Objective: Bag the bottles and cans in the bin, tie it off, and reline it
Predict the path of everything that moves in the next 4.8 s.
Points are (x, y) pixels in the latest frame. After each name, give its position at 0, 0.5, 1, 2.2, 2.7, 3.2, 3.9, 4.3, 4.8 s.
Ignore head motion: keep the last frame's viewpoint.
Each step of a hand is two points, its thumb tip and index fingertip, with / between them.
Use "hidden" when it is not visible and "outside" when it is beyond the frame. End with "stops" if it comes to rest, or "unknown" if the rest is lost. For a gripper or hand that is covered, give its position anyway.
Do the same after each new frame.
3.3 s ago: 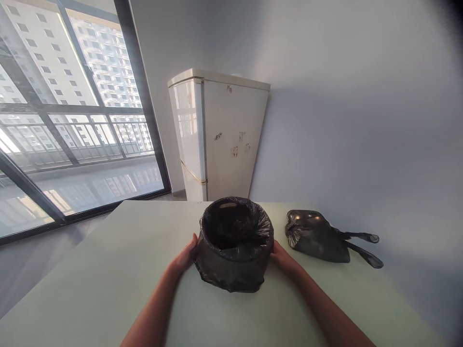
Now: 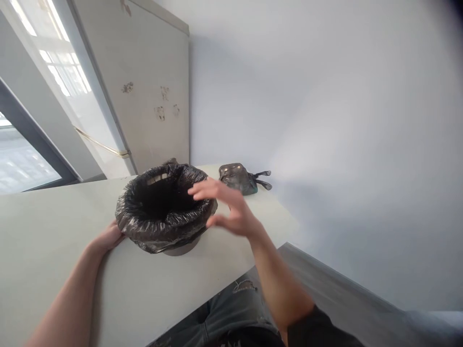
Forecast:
small bin with black liner: (166, 209) (205, 201) (268, 195) (203, 181) (207, 179) (230, 171) stops
black plastic bag with handles: (239, 178) (239, 178) (239, 178) (239, 178) (256, 192) (276, 221) (170, 226) (162, 204) (166, 202)
left hand: (139, 224)/(136, 218) (140, 215)/(122, 231) (140, 217)/(122, 231) (153, 216)/(150, 212) (195, 212)/(188, 201) (215, 201)/(211, 190) (140, 208)/(144, 215) (137, 211)/(142, 207) (146, 210)/(145, 215)
right hand: (193, 225)/(187, 201) (233, 217)/(230, 217) (281, 208)/(284, 206) (258, 184)/(257, 168) (274, 209)/(270, 213) (288, 244)/(292, 256) (189, 249)/(188, 249) (178, 223)/(172, 223) (177, 224)/(178, 221)

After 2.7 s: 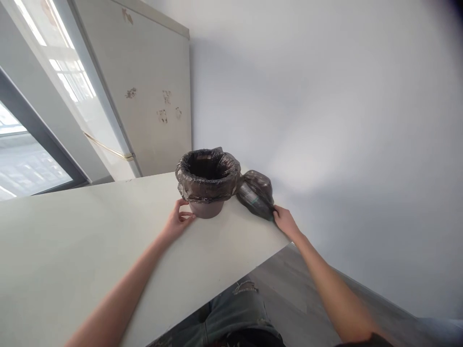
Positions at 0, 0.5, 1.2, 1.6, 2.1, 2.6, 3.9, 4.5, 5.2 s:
small bin with black liner: (208, 182) (230, 174) stops
black plastic bag with handles: (256, 195) (276, 224) (171, 228) (163, 207) (168, 205) (162, 207) (164, 202) stops
left hand: (196, 214)/(190, 203) (216, 203)/(212, 192) (143, 210)/(147, 217) (140, 213)/(145, 209) (149, 212)/(148, 217) (143, 210)/(146, 206) (137, 211)/(139, 211) (134, 209)/(136, 216) (131, 210)/(138, 217)
right hand: (276, 211)/(272, 215) (290, 247)/(294, 260) (190, 251)/(189, 251) (179, 226)/(174, 225) (178, 226)/(180, 223) (178, 220)/(181, 219) (185, 204)/(186, 203) (187, 200)/(194, 201) (188, 198)/(188, 202)

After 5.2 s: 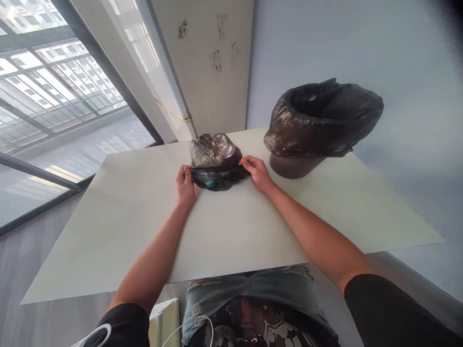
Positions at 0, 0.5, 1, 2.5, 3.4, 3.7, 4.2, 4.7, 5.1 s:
black plastic bag with handles: (216, 162) (219, 169) (214, 168) (213, 168) (212, 161) (211, 164) (211, 166) (216, 168) (210, 173)
clear bottle with teal cap: hidden hidden (203, 187) (203, 187) (203, 187) (203, 187) (197, 192) (187, 181) (87, 174)
left hand: (187, 167)/(194, 174) (188, 167)/(192, 166) (179, 167)/(185, 177) (176, 178)/(178, 175) (184, 173)/(174, 160) (182, 177)/(184, 171) (184, 189)/(206, 182) (196, 187)/(191, 166) (66, 179)/(80, 161)
right hand: (241, 161)/(240, 165) (245, 162)/(244, 162) (236, 171)/(238, 164) (249, 169)/(246, 173) (251, 175)/(240, 163) (243, 180)/(232, 180) (233, 189)/(227, 193) (233, 187)/(226, 191) (234, 187)/(224, 190)

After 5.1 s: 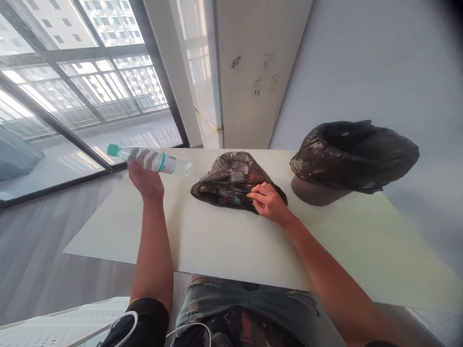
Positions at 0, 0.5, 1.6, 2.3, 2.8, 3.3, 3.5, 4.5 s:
black plastic bag with handles: (236, 180) (234, 182) (240, 178) (243, 176) (243, 179) (241, 184) (244, 184) (254, 178)
clear bottle with teal cap: (238, 198) (238, 198) (238, 198) (236, 190) (236, 188) (173, 194) (139, 198) (132, 192)
orange soda can: hidden hidden (276, 199) (276, 199) (276, 199) (280, 198) (285, 199) (254, 200)
left hand: (135, 161)/(143, 150) (166, 169)/(143, 160) (226, 194)/(235, 187) (223, 194)/(241, 189) (232, 194)/(237, 183) unknown
right hand: (255, 198)/(246, 198) (255, 198)/(246, 199) (251, 199)/(241, 197) (253, 203)/(240, 198) (252, 202)/(247, 203) (252, 201)/(252, 205) (255, 200)/(256, 204) (238, 224)/(232, 227)

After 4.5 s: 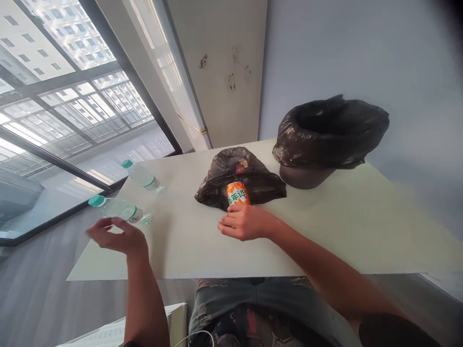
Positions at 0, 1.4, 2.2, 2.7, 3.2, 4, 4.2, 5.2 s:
orange soda can: (237, 197) (185, 179) stops
orange soda can: (242, 168) (242, 168) (241, 174) (240, 179) (235, 184) (221, 197) (212, 201) (182, 212)
left hand: (127, 213)/(124, 213) (194, 181)/(180, 172) (224, 194)/(228, 192) (221, 192)/(217, 174) (222, 192)/(221, 176) (223, 211)/(220, 183) (216, 215)/(209, 188) (173, 218)/(163, 213)
right hand: (228, 222)/(223, 227) (251, 182)/(251, 186) (237, 194)/(245, 204) (242, 185)/(239, 172) unknown

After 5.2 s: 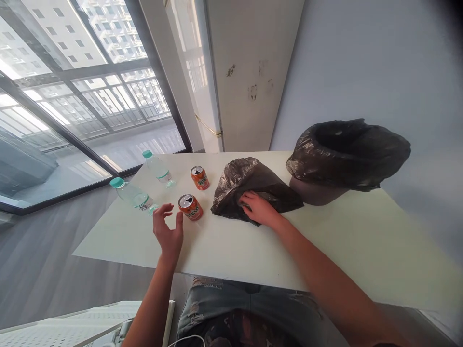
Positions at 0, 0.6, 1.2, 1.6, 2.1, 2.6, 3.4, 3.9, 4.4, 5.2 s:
black plastic bag with handles: (251, 188) (251, 202) (256, 242) (262, 256) (264, 274) (269, 271) (267, 260) (263, 227) (242, 233) (244, 214)
left hand: (183, 212)/(175, 205) (240, 232)/(239, 229) (231, 218)/(239, 212) (234, 228)/(243, 227) (267, 240)/(255, 206) (246, 238)/(237, 211) (265, 222)/(258, 239) (262, 259)/(260, 274) (255, 238)/(255, 241) (248, 245)/(248, 237)
right hand: (245, 205)/(240, 206) (258, 187)/(255, 187) (260, 193)/(254, 196) (247, 224)/(244, 220) (259, 232)/(251, 230) (265, 207)/(260, 204) (271, 213)/(250, 202) (276, 186)/(272, 189) (242, 213)/(234, 211) (268, 210)/(237, 199)

